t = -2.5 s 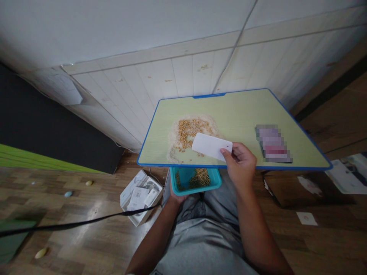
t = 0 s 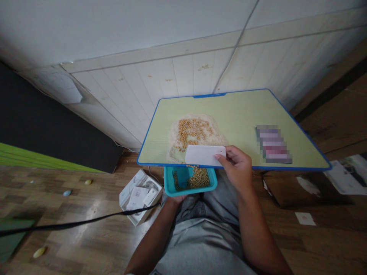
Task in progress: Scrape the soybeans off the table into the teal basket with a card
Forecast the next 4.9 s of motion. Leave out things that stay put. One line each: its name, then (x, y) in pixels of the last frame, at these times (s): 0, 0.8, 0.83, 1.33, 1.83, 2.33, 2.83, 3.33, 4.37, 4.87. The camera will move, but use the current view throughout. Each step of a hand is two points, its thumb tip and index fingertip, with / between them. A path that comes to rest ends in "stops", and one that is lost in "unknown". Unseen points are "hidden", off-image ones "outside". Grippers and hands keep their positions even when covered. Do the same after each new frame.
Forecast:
white card: (205, 155) (203, 154) (203, 154) (203, 152) (223, 143) (219, 145) (216, 148) (215, 149) (214, 151) (214, 152)
right hand: (213, 153)/(217, 156) (210, 153)/(213, 155) (210, 153)/(213, 155) (211, 151)/(214, 153) (229, 144)/(234, 147) (226, 147)/(229, 148) (224, 148)/(228, 149) (223, 149)/(227, 150) stops

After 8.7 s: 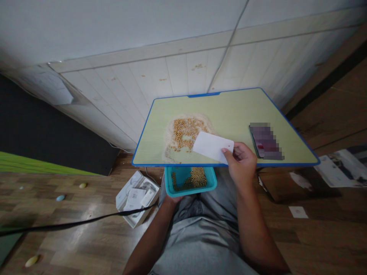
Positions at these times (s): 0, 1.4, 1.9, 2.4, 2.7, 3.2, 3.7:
white card: (213, 147) (233, 122) (221, 128) (210, 137) (209, 136) (205, 139) (204, 140)
right hand: (219, 147)/(224, 149) (240, 123)/(247, 125) (229, 130)/(235, 129) (220, 137)/(221, 137) (218, 138)/(217, 138) (215, 140)/(213, 140) (213, 141)/(213, 142)

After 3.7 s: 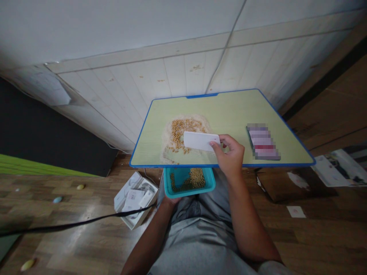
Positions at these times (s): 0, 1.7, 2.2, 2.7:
white card: (202, 141) (193, 153) (195, 155) (186, 151)
right hand: (210, 142)/(210, 143) (200, 149)/(204, 153) (202, 152)/(206, 155) (195, 150)/(196, 152)

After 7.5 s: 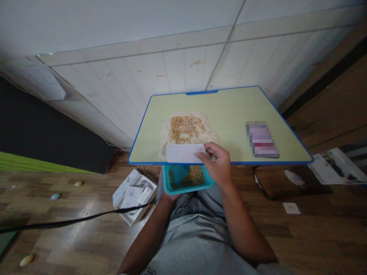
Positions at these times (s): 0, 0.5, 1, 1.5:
white card: (186, 154) (194, 149) (210, 142) (189, 153)
right hand: (194, 152)/(199, 156) (202, 149)/(205, 152) (217, 144)/(222, 146) (195, 153)/(203, 157)

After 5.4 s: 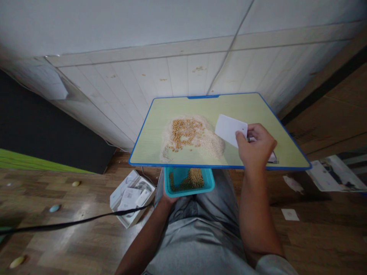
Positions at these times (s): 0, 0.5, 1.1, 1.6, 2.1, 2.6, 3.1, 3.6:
white card: (231, 131) (223, 130) (207, 128) (194, 125) (197, 115) (193, 120) (178, 117) (193, 130)
right hand: (237, 134)/(240, 134) (230, 133)/(234, 133) (214, 129)/(214, 131) (203, 127)/(201, 127) (204, 117)/(204, 118) (201, 121)/(204, 122) (187, 117)/(184, 119) (202, 128)/(202, 130)

